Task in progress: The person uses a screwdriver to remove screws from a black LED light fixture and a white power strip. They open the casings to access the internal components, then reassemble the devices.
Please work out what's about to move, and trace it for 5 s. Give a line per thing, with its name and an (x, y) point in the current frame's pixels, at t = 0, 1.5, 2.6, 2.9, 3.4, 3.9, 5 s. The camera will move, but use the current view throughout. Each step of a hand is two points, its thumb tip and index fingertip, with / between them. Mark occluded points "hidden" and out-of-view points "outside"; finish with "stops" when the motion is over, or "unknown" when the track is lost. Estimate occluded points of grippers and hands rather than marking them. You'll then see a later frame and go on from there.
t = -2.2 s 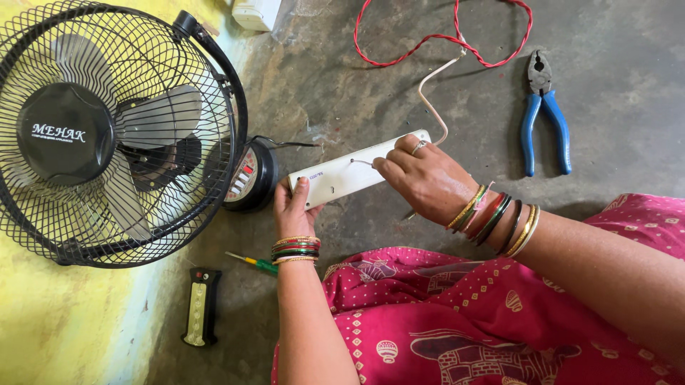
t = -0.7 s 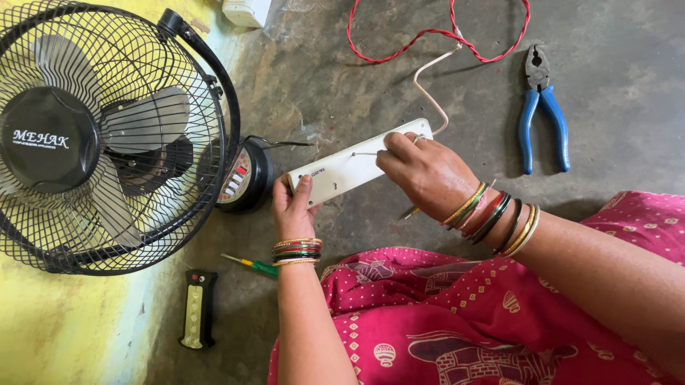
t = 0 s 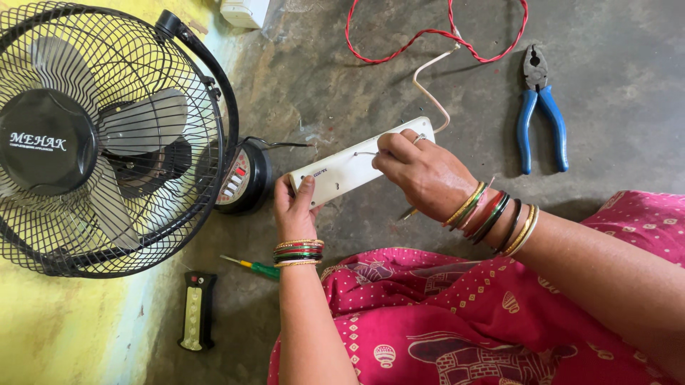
white power strip: (361, 163) (363, 163) (364, 157) (364, 157) (365, 155) (365, 153) (366, 149)
dark-handled screwdriver: (378, 154) (382, 154) (386, 150) (381, 149) (383, 148) (382, 149) (389, 145)
left hand: (308, 177)/(301, 173) (311, 179)/(305, 175) (315, 178)/(308, 174) (316, 178)/(308, 174) (317, 177)/(308, 172) (320, 176)/(311, 171) (325, 178)/(314, 170)
right hand: (396, 174)/(376, 159) (406, 167)/(392, 151) (408, 162)/(400, 150) (403, 165)/(388, 152) (406, 163)/(393, 151) (408, 167)/(391, 151) (410, 155)/(402, 146)

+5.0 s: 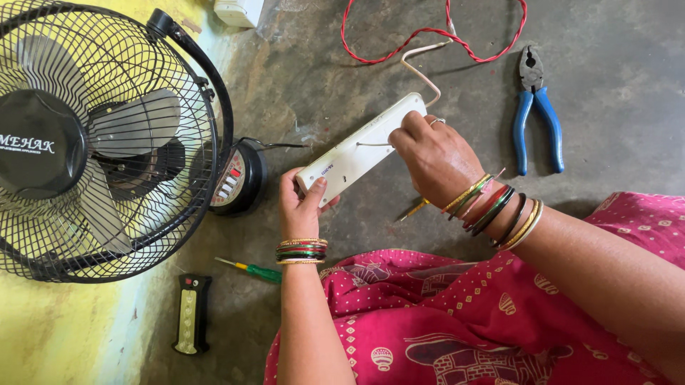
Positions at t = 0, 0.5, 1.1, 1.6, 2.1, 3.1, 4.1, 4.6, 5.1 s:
white power strip: (362, 149) (363, 149) (362, 146) (361, 140) (357, 132) (338, 143) (359, 135) (363, 133) (377, 136)
dark-handled screwdriver: (385, 144) (389, 145) (387, 149) (394, 141) (446, 125) (407, 163) (355, 185) stops
left hand: (321, 178)/(309, 170) (323, 180)/(310, 169) (322, 178)/(310, 168) (328, 175)/(308, 160) (345, 179)/(342, 161) (310, 185)/(301, 184) (318, 178)/(321, 177) (320, 176)/(324, 176) (323, 178)/(329, 175)
right hand: (407, 155)/(398, 145) (401, 149)/(408, 145) (394, 159)/(403, 150) (417, 143)/(409, 136) (456, 133)/(456, 123) (412, 181)/(405, 177) (388, 195)/(365, 182) (385, 201)/(365, 191) (377, 200)/(369, 187)

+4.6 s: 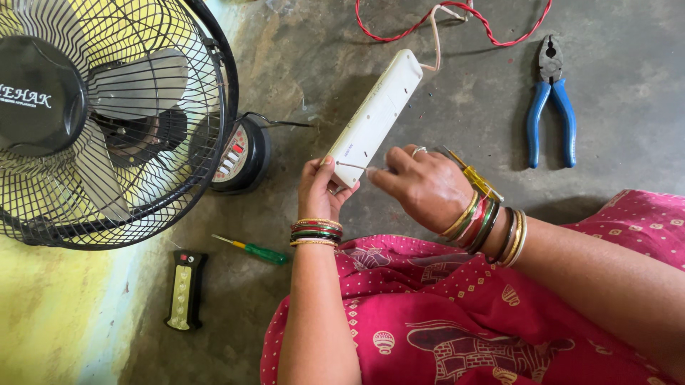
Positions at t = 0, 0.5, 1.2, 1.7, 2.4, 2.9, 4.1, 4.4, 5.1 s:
white power strip: (375, 118) (389, 121) (395, 122) (387, 117) (384, 111) (381, 114) (381, 118) (370, 123) (376, 124)
dark-handled screwdriver: (365, 169) (369, 169) (366, 171) (360, 171) (337, 171) (338, 167) (321, 161) (347, 160) (326, 174)
left hand: (327, 158)/(330, 159) (330, 160)/(335, 158) (333, 162)/(338, 159) (336, 156)/(342, 153) (340, 144)/(344, 146) (339, 143)/(344, 146) (348, 151)/(352, 143) (341, 153)/(345, 150) (353, 170)/(316, 131)
right hand: (394, 186)/(376, 174) (387, 184)/(380, 171) (377, 184)/(382, 175) (370, 182)/(381, 175) (368, 183)/(361, 176) (363, 170)/(365, 167) (346, 167)/(348, 165) (352, 173)/(358, 151) (337, 179)/(337, 167)

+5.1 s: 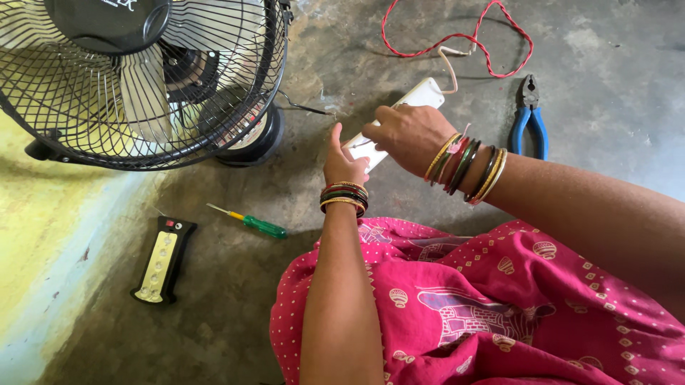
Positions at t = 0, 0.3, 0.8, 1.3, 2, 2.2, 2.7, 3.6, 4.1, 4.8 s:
white power strip: (394, 124) (395, 123) (397, 125) (396, 122) (396, 126) (393, 122) (396, 125) (398, 121) (408, 142) (409, 130)
dark-handled screwdriver: (368, 141) (369, 139) (372, 140) (373, 139) (364, 143) (369, 141) (363, 143) (429, 139) (446, 160) (436, 154)
left hand: (367, 161)/(337, 123) (367, 160)/(338, 122) (370, 161)/(340, 124) (368, 157)/(340, 125) (368, 159)/(342, 128) (367, 158)/(341, 127) (368, 160)/(342, 128) (350, 149)/(350, 130) (363, 190)/(365, 172) (379, 173)/(356, 155)
right hand: (377, 146)/(379, 136) (376, 141)/(384, 129) (378, 140)/(392, 125) (385, 145)/(388, 134) (382, 145)/(377, 134) (382, 143)/(395, 137) (386, 147)/(382, 138) (434, 147)/(436, 139) (453, 168)/(452, 160) (446, 165)/(438, 155)

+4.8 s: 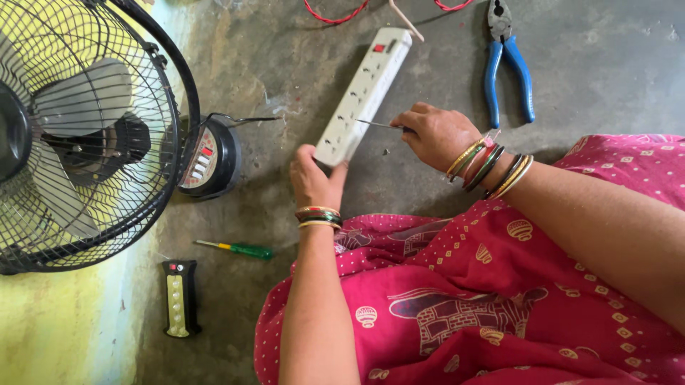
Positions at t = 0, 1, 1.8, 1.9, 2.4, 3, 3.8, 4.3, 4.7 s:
white power strip: (363, 98) (337, 113) (351, 105) (353, 105) (356, 104) (356, 102) (354, 99) stops
dark-handled screwdriver: (392, 126) (388, 157) (355, 174) (355, 176) (343, 177) (337, 176) (323, 194) (336, 172) (322, 181)
left hand: (342, 158)/(311, 147) (290, 160)/(320, 167) (306, 157)/(334, 165) (308, 157)/(334, 164) (311, 152)/(335, 159) (310, 147)/(333, 154) (308, 141)/(335, 145) stops
right hand: (405, 136)/(396, 124) (403, 152)/(390, 146) (377, 184)/(358, 171) (375, 184)/(358, 171) (362, 182)/(361, 180) (356, 185)/(359, 181) (349, 196)/(334, 193) (346, 177)/(362, 164) (341, 177)/(336, 173)

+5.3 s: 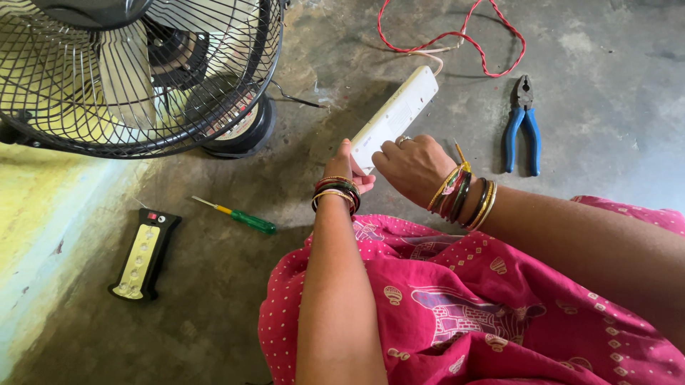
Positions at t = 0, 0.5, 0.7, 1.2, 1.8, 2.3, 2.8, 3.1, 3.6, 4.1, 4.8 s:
dark-handled screwdriver: (375, 168) (376, 167) (377, 167) (378, 166) (383, 163) (391, 154) hidden hidden hidden hidden (448, 158)
left hand: (344, 139)/(360, 155) (345, 138)/(362, 154) (346, 138)/(364, 155) (346, 137)/(362, 153) (347, 139)/(362, 154) (345, 139)/(366, 156) (346, 139)/(361, 156) (345, 138)/(360, 154) (344, 135)/(359, 152) (343, 135)/(356, 152) (366, 165)/(340, 145)
right hand: (392, 169)/(392, 165) (388, 180)/(384, 174) (390, 184)/(383, 175) (396, 183)/(386, 174) (409, 167)/(400, 159) (408, 152)/(404, 144) (394, 165)/(385, 155) (395, 158)/(393, 151) (394, 154)/(394, 149) (391, 167)/(383, 158) (457, 163)/(456, 155)

